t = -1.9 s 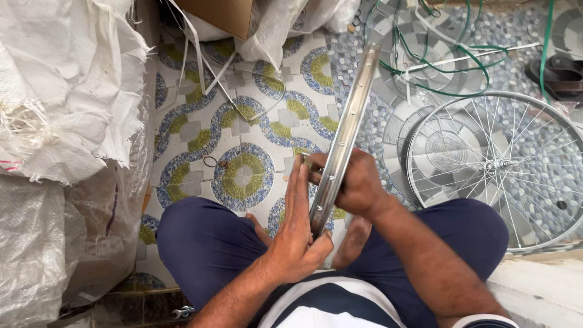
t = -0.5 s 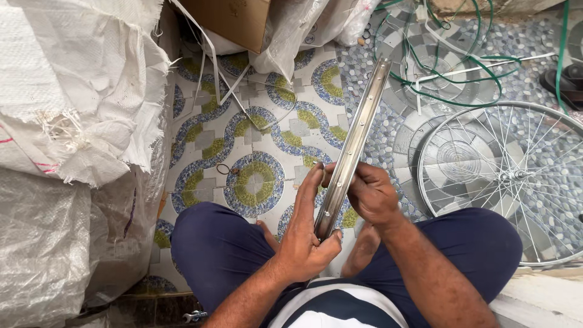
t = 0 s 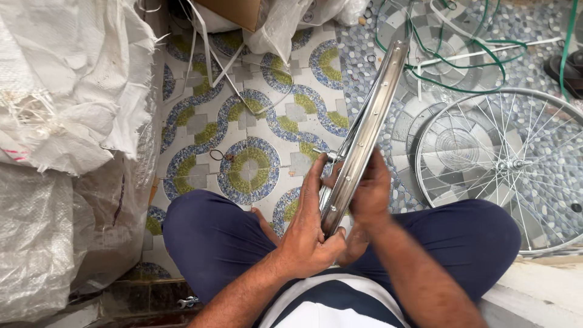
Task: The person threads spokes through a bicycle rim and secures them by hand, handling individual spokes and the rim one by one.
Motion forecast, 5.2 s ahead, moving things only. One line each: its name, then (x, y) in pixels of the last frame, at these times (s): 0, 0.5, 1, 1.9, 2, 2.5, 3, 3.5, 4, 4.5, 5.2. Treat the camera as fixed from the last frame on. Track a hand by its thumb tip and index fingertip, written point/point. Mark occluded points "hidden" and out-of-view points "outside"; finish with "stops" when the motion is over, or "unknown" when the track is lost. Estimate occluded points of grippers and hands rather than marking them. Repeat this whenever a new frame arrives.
left hand: (337, 236)/(313, 162) (331, 235)/(307, 161) (331, 235)/(307, 161) (332, 238)/(308, 169) (335, 239)/(313, 169) (360, 195)/(346, 115) (341, 226)/(320, 154) (339, 226)/(313, 155) (340, 226)/(311, 157) (335, 226)/(307, 157) (337, 230)/(309, 157)
right hand: (343, 170)/(354, 151) (346, 202)/(345, 169) (354, 189)/(338, 168) (362, 193)/(329, 172) (358, 196)/(327, 171) (355, 192)/(352, 177) (360, 170)/(346, 153) (358, 185)/(353, 171) (345, 189)/(331, 166) (352, 188)/(328, 167) (354, 195)/(336, 159)

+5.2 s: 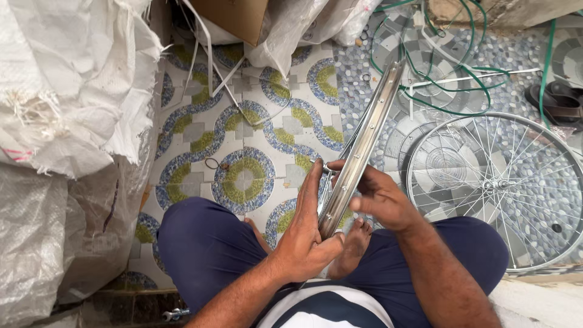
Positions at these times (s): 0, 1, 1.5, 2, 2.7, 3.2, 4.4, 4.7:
silver spoked bicycle wheel: (356, 159) (354, 158) (353, 159) (345, 166) (361, 162) (361, 157) (364, 162) (364, 162)
left hand: (336, 238)/(310, 166) (335, 237)/(312, 165) (337, 236)/(311, 166) (355, 197)/(337, 125) (336, 241)/(324, 171) (332, 236)/(317, 166) (333, 245)/(316, 175) (340, 245)/(314, 172)
right hand: (353, 205)/(336, 169) (325, 183)/(353, 176) (345, 198)/(337, 171) (347, 192)/(338, 176) (340, 187)/(353, 176) (354, 192)/(331, 171) (361, 202)/(345, 178) (336, 193)/(356, 176)

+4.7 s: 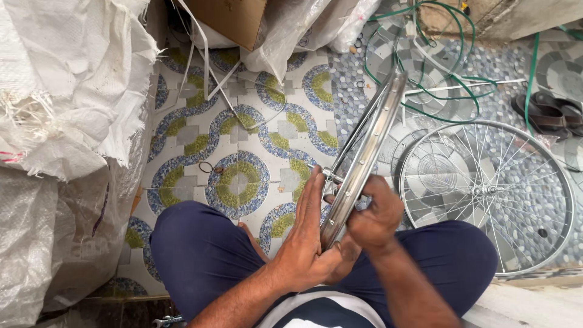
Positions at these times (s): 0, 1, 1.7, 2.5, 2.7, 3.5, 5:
silver spoked bicycle wheel: (360, 167) (347, 171) (356, 167) (379, 147) (368, 162) (368, 166) (366, 166)
left hand: (338, 248)/(312, 177) (362, 200)/(332, 128) (336, 240)/(317, 174) (350, 222)/(335, 149) (348, 235)/(329, 171) (349, 247)/(324, 174) (344, 247)/(321, 178)
right hand: (333, 197)/(352, 181) (342, 203)/(343, 206) (345, 212)/(339, 183) (357, 176)/(371, 165) (344, 203)/(339, 178) (335, 196)/(361, 194) (365, 201)/(349, 175)

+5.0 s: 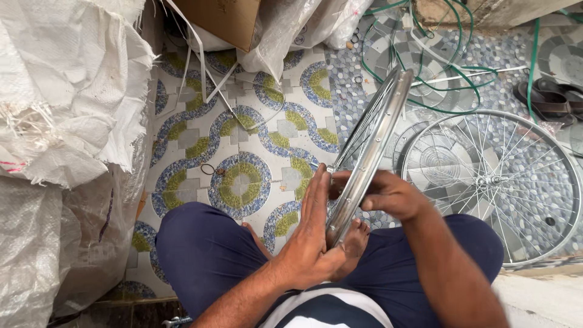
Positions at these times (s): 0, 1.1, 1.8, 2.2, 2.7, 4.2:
left hand: (343, 243)/(319, 174) (341, 238)/(313, 169) (362, 193)/(355, 123) (343, 238)/(334, 172) (346, 240)/(334, 171) (341, 246)/(317, 173)
right hand: (365, 197)/(348, 172) (358, 207)/(333, 184) (353, 191)/(347, 180) (365, 187)/(356, 170) (353, 203)/(363, 190) (362, 197)/(341, 171)

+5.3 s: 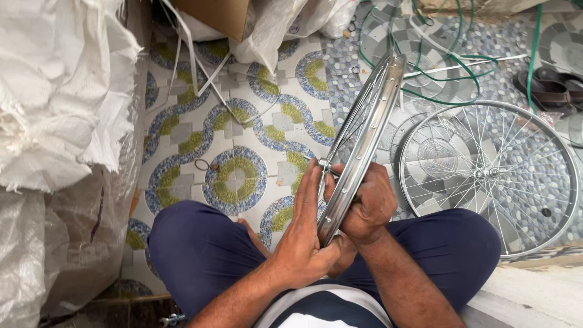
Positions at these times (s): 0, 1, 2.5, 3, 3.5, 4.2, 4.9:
left hand: (335, 241)/(310, 170) (331, 239)/(312, 169) (332, 241)/(307, 170) (376, 207)/(347, 126) (346, 228)/(333, 160) (356, 234)/(325, 169) (349, 229)/(317, 163)
right hand: (329, 180)/(350, 184) (325, 185)/(334, 166) (347, 190)/(339, 176) (350, 197)/(338, 189) (349, 194)/(351, 177) (346, 188)/(340, 174) (363, 194)/(357, 172)

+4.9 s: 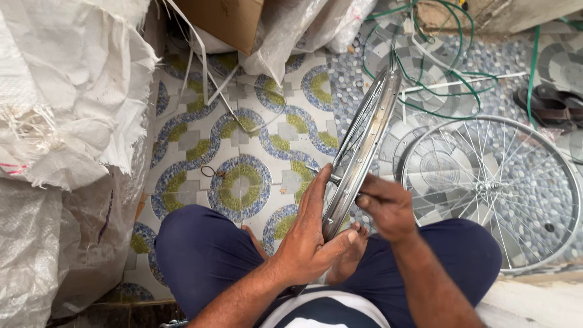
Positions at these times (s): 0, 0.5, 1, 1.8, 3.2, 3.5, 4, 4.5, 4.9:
left hand: (351, 236)/(320, 171) (345, 239)/(317, 167) (340, 235)/(316, 166) (339, 240)/(314, 170) (343, 238)/(317, 167) (341, 238)/(313, 166) (344, 241)/(319, 170) (345, 243)/(320, 172) (373, 189)/(361, 120)
right hand: (366, 202)/(359, 181) (335, 195)/(353, 178) (336, 183)/(341, 163) (355, 189)/(341, 171) (352, 185)/(337, 178) (346, 187)/(329, 172) (347, 192)/(353, 179) (342, 191)/(353, 181) (354, 195)/(353, 195)

